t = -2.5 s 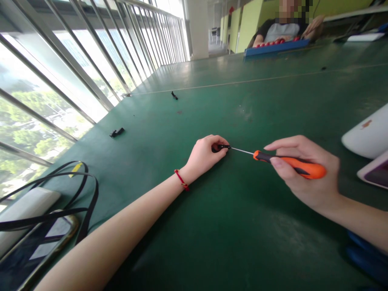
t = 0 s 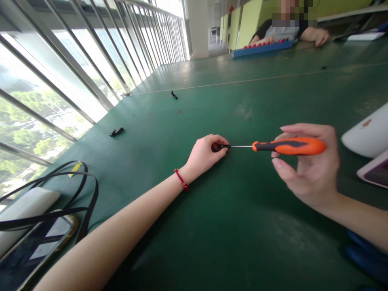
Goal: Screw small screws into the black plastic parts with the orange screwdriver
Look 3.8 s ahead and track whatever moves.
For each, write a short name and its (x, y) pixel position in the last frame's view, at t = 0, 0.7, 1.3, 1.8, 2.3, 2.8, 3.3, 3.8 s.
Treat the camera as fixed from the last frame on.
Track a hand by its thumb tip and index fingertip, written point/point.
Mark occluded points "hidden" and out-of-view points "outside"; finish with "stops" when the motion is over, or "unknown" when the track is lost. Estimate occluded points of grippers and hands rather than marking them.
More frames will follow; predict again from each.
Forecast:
orange and black screwdriver: (281, 146) (280, 155) (281, 163) (282, 161) (280, 160) (279, 146) (284, 153) hidden
right hand: (269, 161)/(284, 134) (269, 160)/(275, 142) (264, 163)/(267, 145) (266, 160)/(267, 152) (266, 161)/(268, 148) (268, 161)/(283, 136) (268, 161)/(283, 132) unknown

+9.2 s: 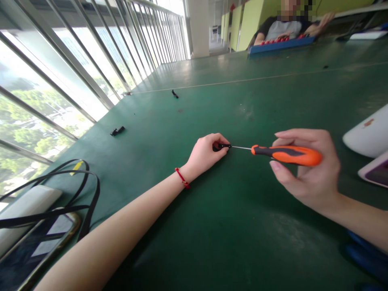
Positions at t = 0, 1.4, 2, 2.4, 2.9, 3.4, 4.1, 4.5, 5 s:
orange and black screwdriver: (279, 154) (283, 164) (282, 155) (281, 153) (284, 156) (284, 162) (282, 163) (281, 159) (281, 153)
right hand: (268, 163)/(276, 140) (264, 162)/(267, 151) (268, 160)/(271, 147) (268, 161)/(278, 139) (268, 163)/(280, 137) (264, 162)/(269, 148) (264, 160)/(267, 146) (266, 158)/(266, 154) (266, 157)/(266, 151)

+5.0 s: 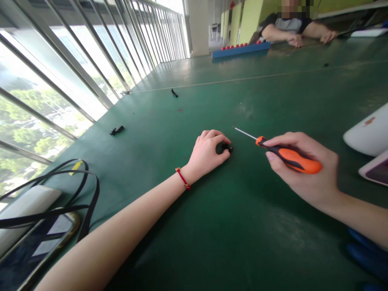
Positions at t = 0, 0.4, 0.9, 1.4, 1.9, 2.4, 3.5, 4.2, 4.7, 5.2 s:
orange and black screwdriver: (281, 152) (286, 158) (284, 157) (285, 156) (288, 157) (286, 156) (284, 160) (283, 153) (283, 162) (284, 161)
right hand: (266, 156)/(266, 149) (271, 155)/(272, 158) (270, 154)/(271, 157) (270, 152)/(271, 158) (274, 153)/(274, 158) (272, 152)/(272, 157) (269, 157)/(270, 159) (269, 157)/(275, 140) (272, 159)/(280, 139) (270, 158)/(271, 149)

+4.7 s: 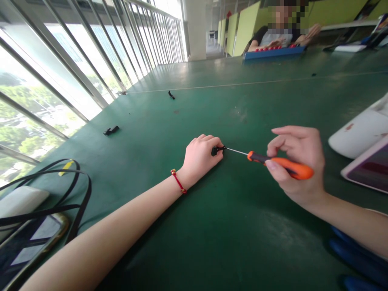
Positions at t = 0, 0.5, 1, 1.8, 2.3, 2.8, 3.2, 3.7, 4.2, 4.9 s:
orange and black screwdriver: (273, 163) (274, 162) (272, 155) (272, 156) (273, 162) (272, 153) (275, 158) (273, 163) (271, 160) (272, 164)
right hand: (263, 160)/(270, 141) (261, 159)/(262, 151) (264, 160)/(269, 144) (260, 163)/(271, 139) (260, 160)/(260, 152) (261, 161)/(267, 145) (259, 162)/(270, 139) (259, 161)/(261, 150) (260, 162)/(265, 146) (259, 162)/(260, 152)

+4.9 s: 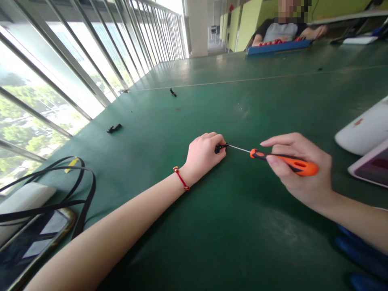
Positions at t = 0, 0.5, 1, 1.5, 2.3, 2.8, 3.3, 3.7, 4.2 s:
orange and black screwdriver: (276, 161) (278, 149) (271, 120) (262, 116) (249, 110) (253, 112) (250, 110) (256, 115) (254, 112)
right hand: (263, 158)/(264, 148) (266, 156)/(281, 134) (252, 122)/(265, 120) unknown

